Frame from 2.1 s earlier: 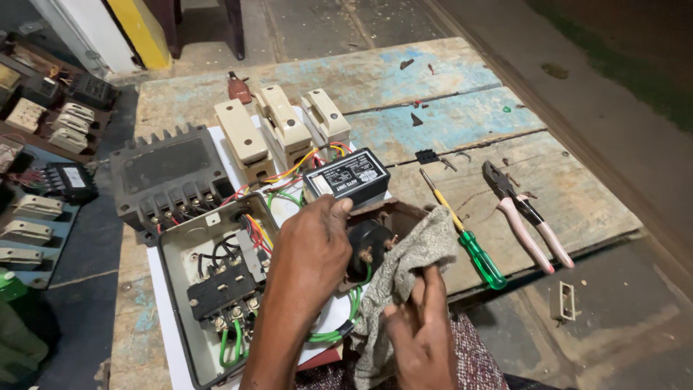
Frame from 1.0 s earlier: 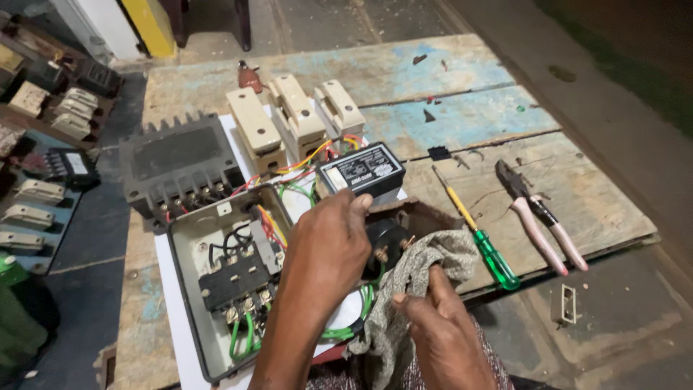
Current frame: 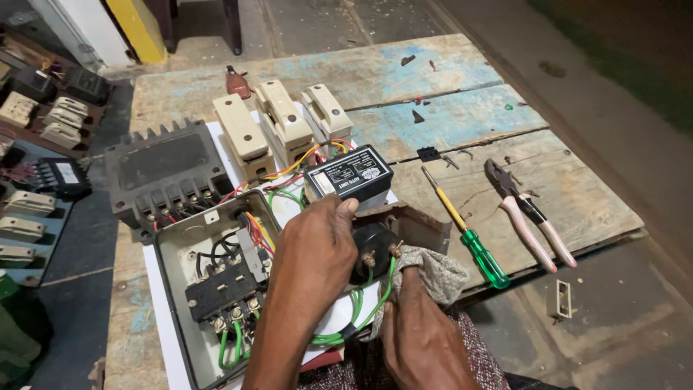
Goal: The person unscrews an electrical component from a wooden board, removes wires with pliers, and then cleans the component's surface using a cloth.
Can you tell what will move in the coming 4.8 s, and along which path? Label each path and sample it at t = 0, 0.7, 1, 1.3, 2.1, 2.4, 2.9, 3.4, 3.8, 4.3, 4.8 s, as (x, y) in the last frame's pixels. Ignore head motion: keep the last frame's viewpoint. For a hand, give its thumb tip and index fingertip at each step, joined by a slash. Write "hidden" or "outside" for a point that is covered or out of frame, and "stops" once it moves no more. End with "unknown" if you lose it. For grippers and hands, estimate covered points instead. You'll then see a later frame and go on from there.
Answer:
grey cloth rag: (435, 277) (433, 287) (421, 292) (387, 337) (374, 325) (387, 322) (625, 232) (486, 15) (400, 146) (398, 154) (398, 154)
analog ammeter in rusty metal bracket: (384, 241) (384, 240) (384, 238) (383, 244) (386, 240) (385, 239) (400, 244) (399, 233) (391, 261) (395, 240) (404, 251)
left hand: (351, 201)/(340, 223) (351, 202)/(339, 223) (350, 202)/(339, 223) (349, 204)/(337, 220) (350, 203)/(337, 223) (346, 202)/(338, 217) (400, 232)/(359, 216) (358, 238)/(352, 213) (350, 262)/(350, 253) (378, 234)/(360, 231) (415, 261)/(379, 227)
right hand: (389, 311)/(413, 267) (388, 325)/(381, 294) (379, 325)/(378, 275) (397, 320)/(382, 299) (385, 299)/(380, 276) (419, 312)/(417, 293) (642, 200)/(622, 191) (515, 28)/(501, 13) (435, 197)/(445, 179) (433, 229)/(435, 217) (441, 256)/(442, 257)

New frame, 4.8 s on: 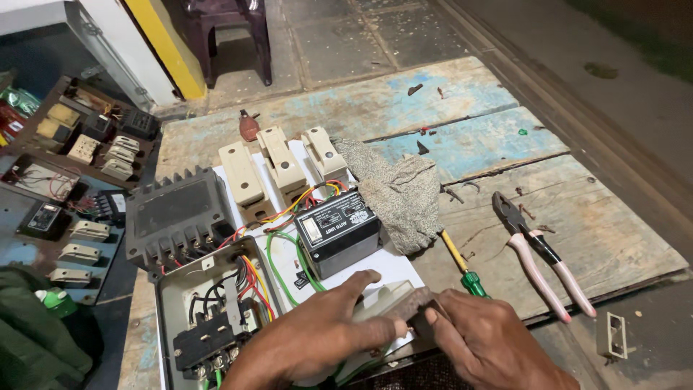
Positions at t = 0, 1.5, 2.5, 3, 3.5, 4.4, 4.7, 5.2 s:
analog ammeter in rusty metal bracket: (392, 312) (364, 306) (372, 320) (371, 319) (376, 318) stops
left hand: (392, 333)/(371, 284) (371, 353)/(363, 263) (377, 362)/(370, 265) (365, 342)/(365, 264) (386, 360)/(369, 266) (385, 360)/(372, 265) (384, 360)/(371, 266) (379, 362)/(368, 267)
right hand: (434, 317)/(438, 317) (405, 336)/(401, 313) (414, 350)/(419, 319) (516, 272)/(510, 257) (492, 259)/(490, 250) (406, 295)/(400, 280) stops

